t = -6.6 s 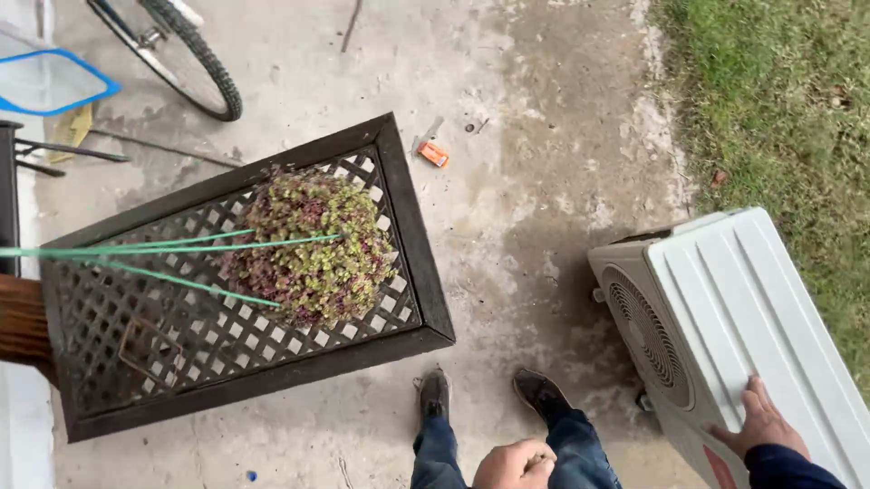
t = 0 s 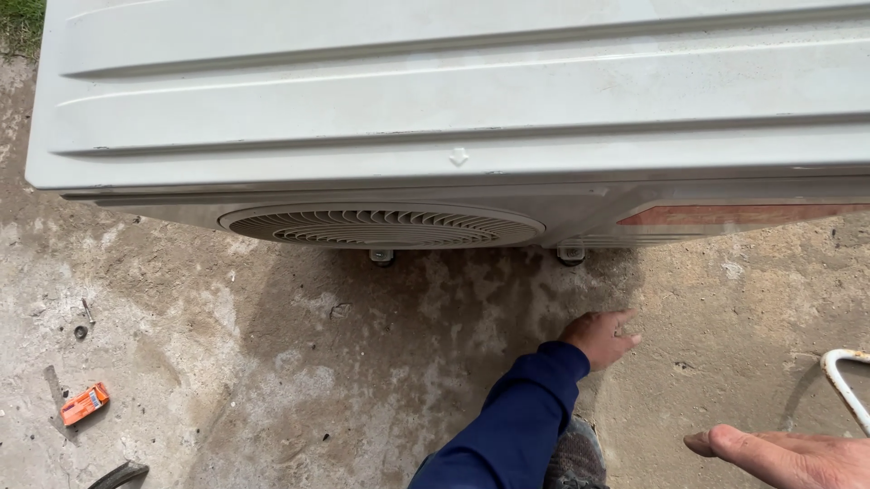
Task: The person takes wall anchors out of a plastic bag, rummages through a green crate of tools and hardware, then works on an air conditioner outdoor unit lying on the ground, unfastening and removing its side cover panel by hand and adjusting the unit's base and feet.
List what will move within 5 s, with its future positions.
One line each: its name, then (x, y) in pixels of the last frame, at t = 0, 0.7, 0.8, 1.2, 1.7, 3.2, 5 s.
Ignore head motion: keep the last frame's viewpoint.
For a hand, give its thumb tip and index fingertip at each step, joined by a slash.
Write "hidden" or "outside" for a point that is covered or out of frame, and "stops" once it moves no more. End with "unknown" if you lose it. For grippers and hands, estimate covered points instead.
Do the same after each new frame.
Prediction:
left hand: (628, 324)/(611, 286) (607, 314)/(612, 290) (586, 301)/(584, 279) (592, 289)/(587, 270) (614, 291)/(600, 270) (617, 298)/(608, 272) (604, 288)/(583, 261)
right hand: (790, 483)/(747, 446) (727, 464)/(706, 459) (725, 443)/(709, 446) (738, 451)/(719, 439) (732, 449)/(714, 443) unknown

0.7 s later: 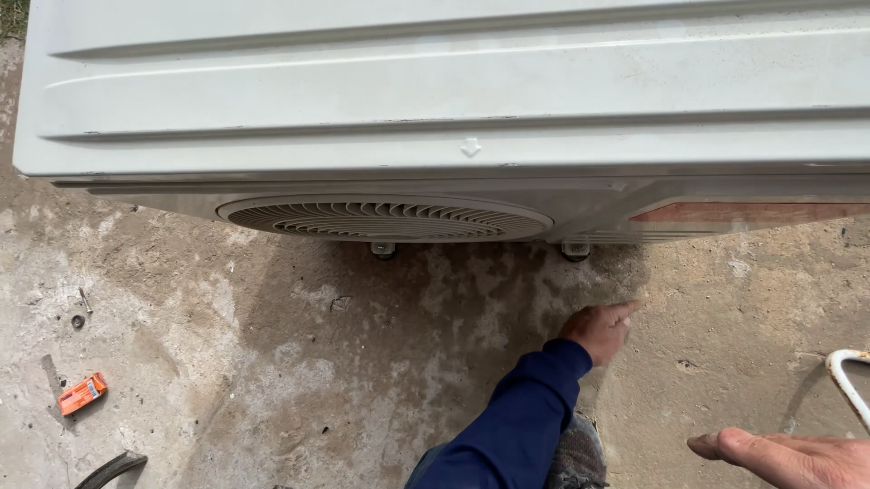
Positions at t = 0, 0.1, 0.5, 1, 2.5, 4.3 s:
left hand: (613, 306)/(619, 282) (591, 292)/(591, 271) (598, 280)/(593, 261) (620, 283)/(607, 262) (623, 290)/(615, 264) (610, 279)/(589, 252)
right hand: (732, 459)/(710, 453) (730, 438)/(713, 440) (743, 446)/(722, 433) (737, 443)/(718, 437) unknown

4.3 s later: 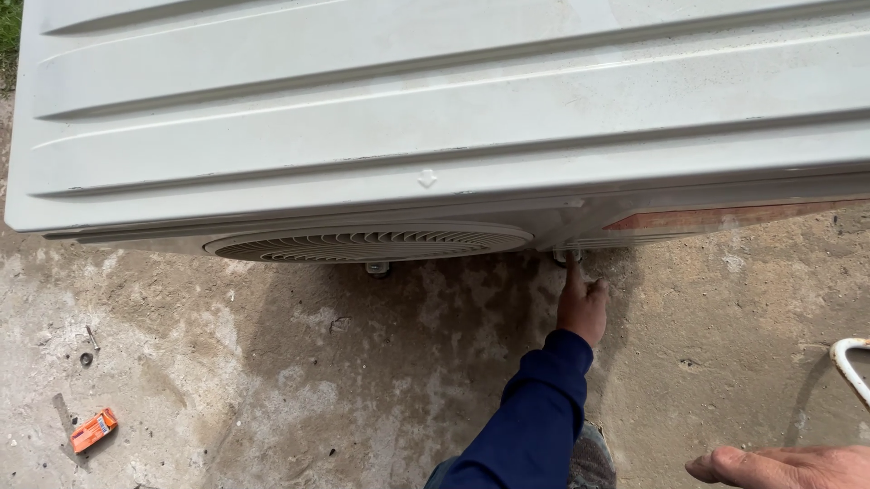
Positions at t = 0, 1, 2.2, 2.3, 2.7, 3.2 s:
left hand: (599, 288)/(578, 261) (601, 293)/(566, 262) (588, 293)/(569, 267) (585, 275)/(562, 253) (588, 275)/(574, 261) (590, 253)/(572, 260)
right hand: (772, 461)/(754, 474) (736, 483)/(705, 472) (723, 482)/(697, 472) (726, 481)/(699, 470) (731, 473)/(706, 480) (725, 456)/(710, 476)

